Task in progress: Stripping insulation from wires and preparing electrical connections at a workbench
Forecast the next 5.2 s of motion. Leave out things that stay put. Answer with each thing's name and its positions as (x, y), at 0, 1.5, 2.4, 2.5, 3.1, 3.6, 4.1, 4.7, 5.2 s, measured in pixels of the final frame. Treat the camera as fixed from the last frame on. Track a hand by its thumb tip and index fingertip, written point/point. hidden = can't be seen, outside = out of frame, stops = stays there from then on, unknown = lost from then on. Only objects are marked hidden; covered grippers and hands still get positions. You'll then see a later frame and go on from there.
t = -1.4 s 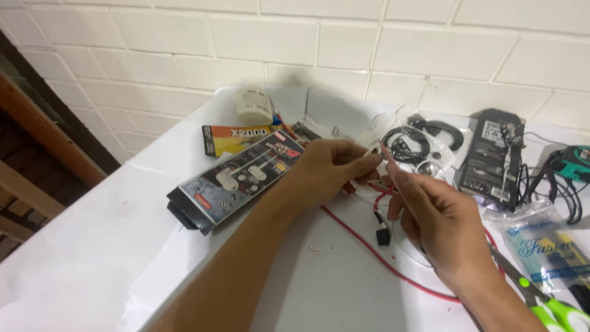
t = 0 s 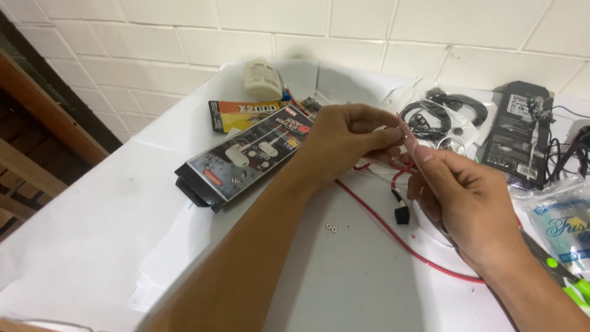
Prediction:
left hand: (401, 134)/(404, 128) (402, 137)/(404, 139) (406, 136)/(404, 142) (407, 135)/(404, 138) (409, 133)/(414, 138) (406, 133)/(411, 143) (410, 134)/(410, 144) (405, 134)/(405, 134) (401, 134)/(405, 136)
right hand: (420, 148)/(406, 184) (419, 149)/(416, 192) (420, 146)/(415, 195) (426, 147)/(414, 192) (424, 146)/(413, 192) (421, 146)/(412, 194) (423, 147)/(413, 194) stops

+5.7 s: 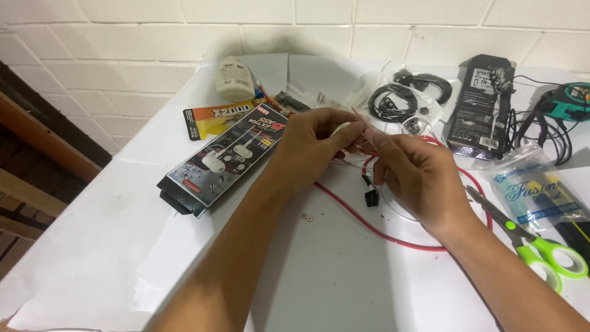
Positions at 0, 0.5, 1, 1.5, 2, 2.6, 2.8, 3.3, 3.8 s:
left hand: (364, 122)/(358, 118) (370, 120)/(367, 116) (369, 121)/(365, 117) (369, 122)/(372, 122) stops
right hand: (384, 142)/(369, 157) (391, 142)/(373, 153) (392, 141)/(372, 153) (380, 132)/(382, 181) (378, 134)/(379, 179) (380, 135)/(380, 179) (381, 136)/(379, 179) (380, 136)/(379, 182) (379, 136)/(383, 178)

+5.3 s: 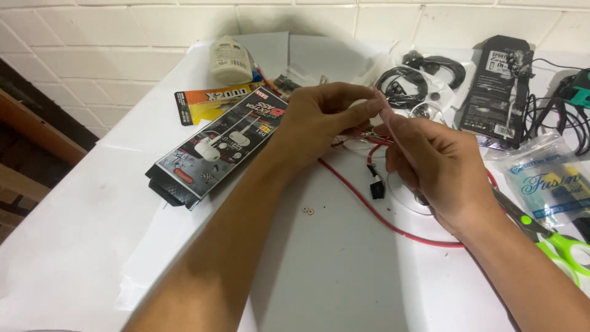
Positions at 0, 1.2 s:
right hand: (393, 115)/(378, 152) (391, 121)/(404, 164)

